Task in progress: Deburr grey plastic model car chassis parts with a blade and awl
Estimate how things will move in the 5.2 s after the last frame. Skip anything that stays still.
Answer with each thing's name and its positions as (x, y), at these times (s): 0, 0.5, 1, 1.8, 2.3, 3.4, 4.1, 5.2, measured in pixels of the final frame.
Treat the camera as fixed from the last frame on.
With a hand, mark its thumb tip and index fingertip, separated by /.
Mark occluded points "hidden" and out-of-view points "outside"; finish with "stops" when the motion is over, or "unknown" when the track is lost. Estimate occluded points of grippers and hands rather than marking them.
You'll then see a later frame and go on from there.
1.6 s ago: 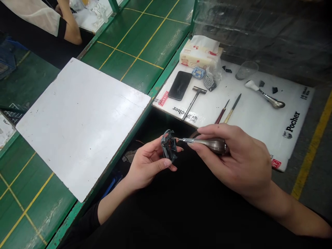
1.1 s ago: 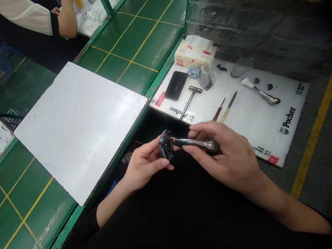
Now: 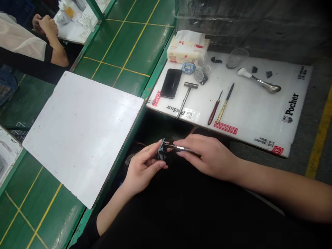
grey model car chassis: (162, 150) (169, 160) (172, 155) (162, 145) (163, 141) (173, 144) (172, 141) (166, 147)
metal-handled awl: (182, 148) (182, 154) (196, 154) (190, 141) (231, 111) (236, 117) stops
left hand: (167, 164)/(164, 141) (171, 176)/(174, 155) (174, 168)/(175, 146) (166, 150)/(162, 135) (174, 139)/(170, 136) (181, 158)/(175, 138) (175, 151)/(173, 139) (170, 159)/(158, 155)
right hand: (180, 151)/(172, 147) (192, 163)/(176, 156) (186, 154)/(177, 151) (195, 141)/(188, 139) (232, 113)/(226, 112) (180, 136)/(170, 132) (175, 131)/(172, 128) (179, 155)/(169, 157)

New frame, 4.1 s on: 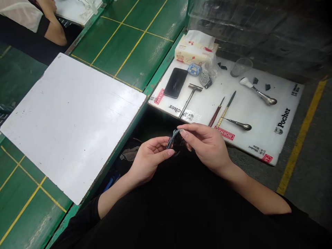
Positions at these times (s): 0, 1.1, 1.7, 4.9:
grey model car chassis: (175, 141) (170, 147) (175, 148) hidden
left hand: (178, 152)/(175, 139) (174, 160)/(161, 154) (171, 148)/(169, 144) unknown
right hand: (180, 131)/(176, 129) (182, 157)/(174, 158) (179, 131)/(178, 132) unknown

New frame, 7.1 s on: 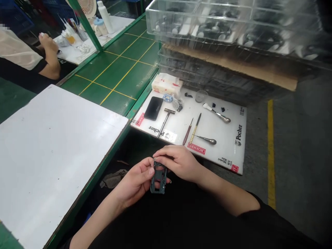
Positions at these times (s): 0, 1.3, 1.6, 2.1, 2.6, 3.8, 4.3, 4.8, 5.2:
grey model car chassis: (159, 178) (108, 168) (102, 175) (100, 178) (107, 176) (128, 181) (134, 183) (135, 181) (133, 178)
red-handled blade: (188, 132) (134, 161) (123, 168) (116, 171) (128, 167) (146, 180) (150, 179) (150, 180) (147, 181)
left hand: (155, 167)/(158, 167) (99, 168)/(111, 163) (92, 179)/(106, 172) (88, 183)/(106, 162) (97, 175)/(114, 160) (127, 188)/(129, 167) (130, 187)/(138, 170) (133, 187)/(138, 168) (130, 184)/(133, 166)
right hand: (156, 157)/(152, 159) (138, 168)/(131, 160) (132, 171)/(121, 163) (128, 173)/(113, 171) (137, 168)/(128, 167) (150, 180)/(142, 180) (158, 179)/(140, 177) (157, 182)/(141, 179) (153, 183)/(141, 182)

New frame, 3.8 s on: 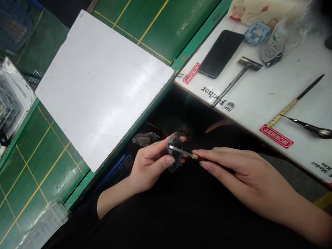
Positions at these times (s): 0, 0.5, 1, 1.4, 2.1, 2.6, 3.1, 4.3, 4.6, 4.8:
grey model car chassis: (175, 152) (183, 158) (183, 154) (180, 150) (178, 157) (181, 163) (181, 160) (160, 134) (159, 136) (157, 138)
red-handled blade: (196, 157) (206, 160) (204, 160) (199, 159) (202, 152) (206, 154) (206, 153) (193, 142) (185, 145) (183, 147)
left hand: (173, 160)/(178, 135) (178, 161)/(189, 142) (179, 161)/(187, 140) (176, 156)/(181, 135) (171, 154)/(188, 140) (173, 155)/(196, 148) (174, 153)/(196, 145) (170, 152)/(155, 117) (170, 153)/(152, 121) (169, 155)/(151, 124)
right hand: (204, 161)/(190, 156) (217, 164)/(195, 154) (215, 167)/(193, 156) (208, 165)/(191, 158) (217, 160)/(195, 151) (221, 159)/(198, 153) (219, 159)/(200, 150) (214, 155)/(192, 142) (207, 158)/(182, 146) (206, 162)/(181, 147)

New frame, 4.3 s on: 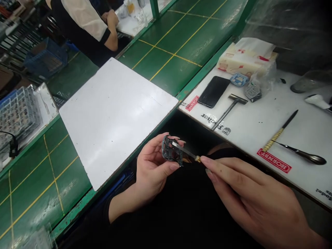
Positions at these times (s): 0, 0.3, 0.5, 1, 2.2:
grey model car chassis: (172, 151) (171, 152) (170, 154) (170, 157) (174, 168)
red-handled blade: (199, 159) (192, 160) (191, 162) (190, 166) (195, 175)
left hand: (180, 166)/(168, 137) (180, 167)/(167, 140) (180, 169)/(166, 142) (179, 171)/(162, 148) (186, 179)/(170, 158)
right hand: (217, 172)/(198, 158) (211, 173)/(190, 161) (210, 176)/(190, 162) (211, 182)/(189, 164) (216, 201)/(198, 175)

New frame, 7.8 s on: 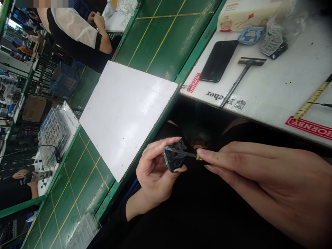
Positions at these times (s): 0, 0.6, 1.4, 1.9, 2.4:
grey model car chassis: (175, 156) (173, 180) (186, 148) (195, 132) (204, 128)
red-handled blade: hidden (210, 214) (229, 160) (319, 78) (321, 79)
left hand: (188, 167)/(170, 147) (189, 192)/(165, 171) (193, 156)/(179, 135) (192, 124)/(196, 119) (225, 141)/(206, 118)

